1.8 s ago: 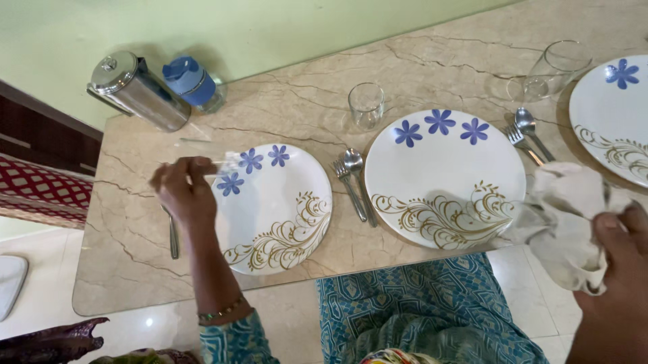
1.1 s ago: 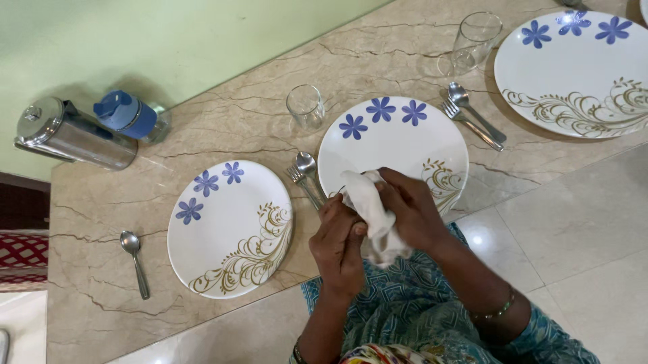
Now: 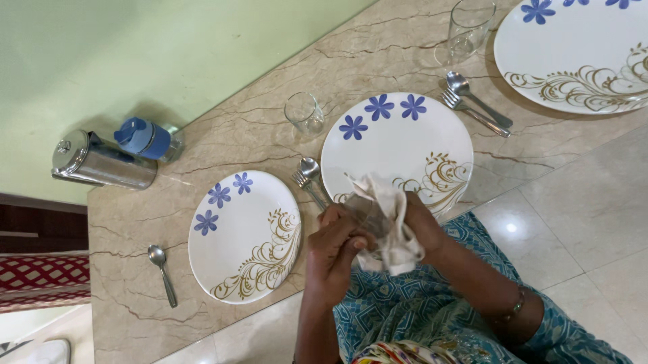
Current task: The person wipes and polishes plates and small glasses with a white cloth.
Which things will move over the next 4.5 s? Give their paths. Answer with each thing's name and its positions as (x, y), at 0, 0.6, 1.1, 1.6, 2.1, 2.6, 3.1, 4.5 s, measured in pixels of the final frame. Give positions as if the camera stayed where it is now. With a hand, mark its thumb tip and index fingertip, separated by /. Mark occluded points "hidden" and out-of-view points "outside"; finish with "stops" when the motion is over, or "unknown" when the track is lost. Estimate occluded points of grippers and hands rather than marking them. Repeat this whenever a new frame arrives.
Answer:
white cloth: (392, 224) (392, 233) (374, 229) (364, 222) (362, 221) (359, 224) (396, 232) (405, 184)
small clear drinking glass: (367, 217) (365, 221) hidden hidden hidden hidden (369, 225) (363, 194)
left hand: (368, 234)/(367, 238) (364, 236)/(366, 243) (376, 241)/(377, 239) (360, 238)/(363, 231) (364, 236)/(364, 234) (358, 239)/(357, 233) (363, 239)/(363, 229) (347, 202)/(347, 165)
right hand: (381, 198)/(369, 197) (388, 211)/(379, 202) (390, 210)/(379, 214) (380, 217)/(376, 207) (384, 216)/(379, 213) (384, 216)/(377, 213) (388, 216)/(375, 206) (412, 168)/(400, 160)

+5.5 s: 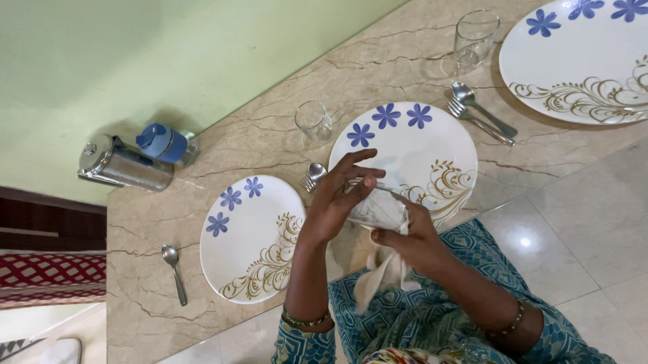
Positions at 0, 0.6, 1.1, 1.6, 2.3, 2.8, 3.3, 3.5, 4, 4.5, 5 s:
white cloth: (383, 231) (379, 236) (366, 226) (435, 173) (417, 206) (379, 216) (381, 231) (384, 201) (379, 212) (367, 182) (344, 130)
small clear drinking glass: (375, 206) (372, 206) (344, 194) (386, 250) (365, 227) (363, 218) (356, 214) (361, 203) (359, 212) (348, 186) (331, 143)
left hand: (375, 180)/(374, 157) (353, 183)/(366, 157) (308, 173)/(344, 172) (364, 215)/(392, 207) (338, 204)/(348, 195) (337, 209)/(338, 191) (330, 205)/(331, 188) (335, 204)/(342, 180) (325, 204)/(353, 186) (316, 179)/(340, 164) (295, 132)/(322, 119)
right hand: (372, 232)/(364, 203) (370, 238)/(364, 217) (386, 243)/(368, 211) (475, 162)/(494, 147) (425, 181)/(409, 174) (378, 198)/(367, 182) (384, 195)/(371, 192) (381, 199)/(378, 180) (378, 196)/(367, 179) (363, 172)/(355, 157) (338, 117)/(334, 105)

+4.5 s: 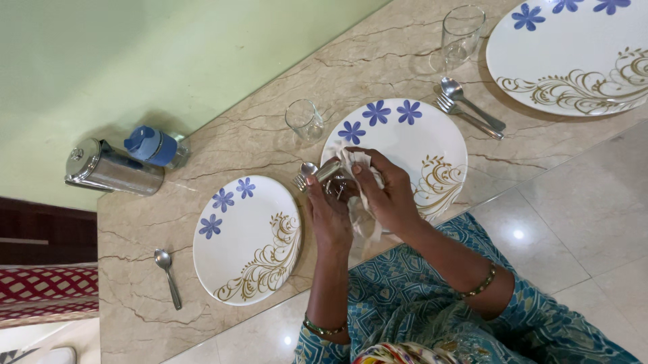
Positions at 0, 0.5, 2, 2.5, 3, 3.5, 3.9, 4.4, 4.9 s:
white cloth: (359, 182) (336, 131) (362, 101) (352, 145) (317, 131) (314, 151) (349, 140) (327, 135) (322, 138)
small clear drinking glass: (341, 186) (323, 143) (340, 125) (334, 139) (337, 140) (341, 141) (343, 142) (340, 149) (330, 136)
left hand: (309, 180)/(333, 165) (287, 133)/(314, 120) (310, 148)/(316, 110) (302, 141)/(336, 120) (313, 133)/(336, 120) (301, 138)/(341, 125) (315, 137)/(332, 127) (313, 136)/(353, 140) (307, 139)/(337, 124)
right hand: (356, 172)/(347, 157) (330, 118)/(325, 106) (359, 96)/(359, 86) (338, 110)/(336, 105) (322, 143)/(315, 125) (314, 173)/(300, 154) (346, 125)/(346, 111) (328, 142)/(321, 124) (324, 153)/(315, 139)

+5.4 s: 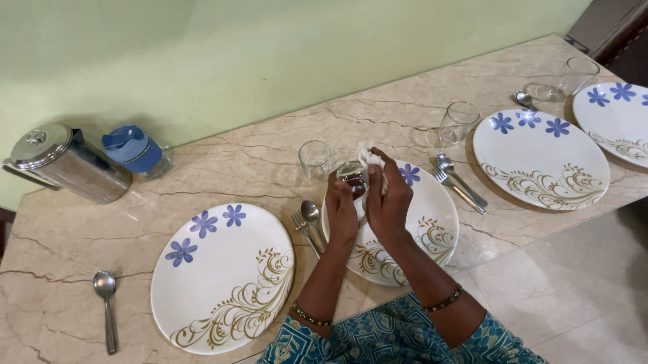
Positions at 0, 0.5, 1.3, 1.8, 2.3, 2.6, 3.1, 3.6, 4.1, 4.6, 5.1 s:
white cloth: (369, 172) (383, 178) (392, 182) (393, 192) (397, 180) (393, 187) (390, 176) (356, 186) (348, 172) (377, 180) (374, 178)
small clear drinking glass: (353, 182) (367, 193) (367, 200) (365, 198) (366, 198) (365, 202) (366, 204) (337, 178) (344, 178) (351, 178) (351, 180)
left hand: (336, 178)/(351, 170) (350, 183)/(373, 175) (392, 209)/(373, 176) (390, 210)/(376, 178) (390, 212)/(374, 179) (389, 213)/(376, 180) (389, 214)/(373, 180) (322, 179)/(361, 172) (323, 178)/(358, 177) (332, 182)/(350, 169) (323, 174)/(358, 171)
right hand: (372, 168)/(372, 159) (394, 166)/(386, 166) (395, 195)/(386, 182) (393, 204)/(384, 196) (397, 198)/(385, 187) (396, 203)/(382, 193) (392, 194)/(380, 185) (352, 213)/(349, 203) (345, 200)/(340, 188) (373, 171)/(373, 162) (371, 163)/(369, 157)

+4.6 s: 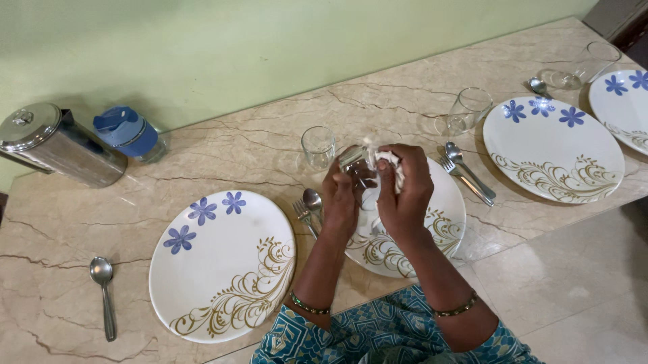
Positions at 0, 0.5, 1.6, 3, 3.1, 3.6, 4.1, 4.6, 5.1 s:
white cloth: (387, 172) (383, 170) (416, 202) (465, 225) (466, 226) (455, 229) (444, 210) (349, 151) (356, 153)
small clear drinking glass: (358, 170) (359, 172) (271, 152) (120, 238) (123, 239) (88, 245) stops
small clear drinking glass: (318, 147) (318, 147) (318, 147) (318, 147) (318, 147) (319, 146) (341, 140) (342, 165) (350, 156)
left hand: (338, 173)/(356, 159) (329, 164)/(364, 161) (230, 147)/(281, 129) (136, 238)/(101, 228) (141, 235)/(101, 227) (326, 173)/(317, 150) (327, 138)/(332, 140) (322, 149)/(332, 152) (332, 150)/(340, 151)
right hand: (382, 163)/(383, 153) (379, 154)/(378, 148) (432, 170)/(430, 166) (480, 203)/(472, 191) (479, 203)/(471, 190) (482, 196)/(475, 185) (464, 178)/(457, 170) (347, 144)/(345, 133) (356, 141)/(356, 136)

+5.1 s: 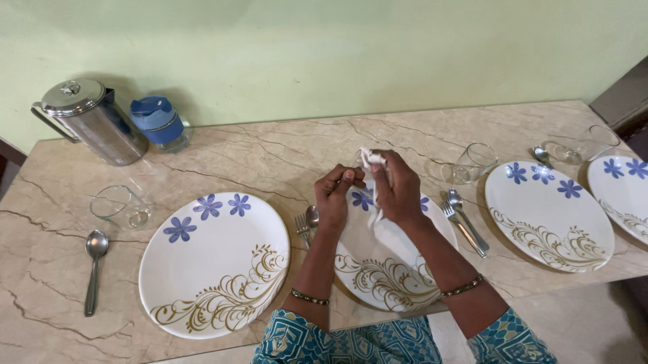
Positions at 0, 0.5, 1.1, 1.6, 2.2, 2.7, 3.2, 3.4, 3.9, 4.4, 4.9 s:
white cloth: (373, 177) (375, 164) (360, 153) (368, 158) (369, 164) (366, 155) (368, 149) (371, 148) (377, 155) (372, 152) (372, 152)
small clear drinking glass: (364, 182) (361, 175) (359, 172) (358, 169) (356, 170) (350, 167) (351, 164) (350, 165) (355, 158) (351, 167) (351, 168)
left hand: (351, 171)/(358, 174) (342, 167)/(349, 150) (330, 165)/(350, 145) (329, 164)/(349, 154) (331, 163)/(350, 151) (325, 164)/(339, 151) (333, 162)/(348, 146) (328, 163)/(345, 147) (341, 164)/(344, 149) (331, 163)/(347, 145) (333, 164)/(353, 148)
right hand: (375, 166)/(375, 163) (377, 168)/(376, 156) (359, 171)/(357, 149) (375, 148)/(369, 135) (376, 159)/(371, 138) (371, 162)/(370, 139) (375, 165)/(375, 141) (372, 166)/(372, 142) (378, 165)/(377, 142) (371, 170)/(371, 145) (372, 169)/(369, 147)

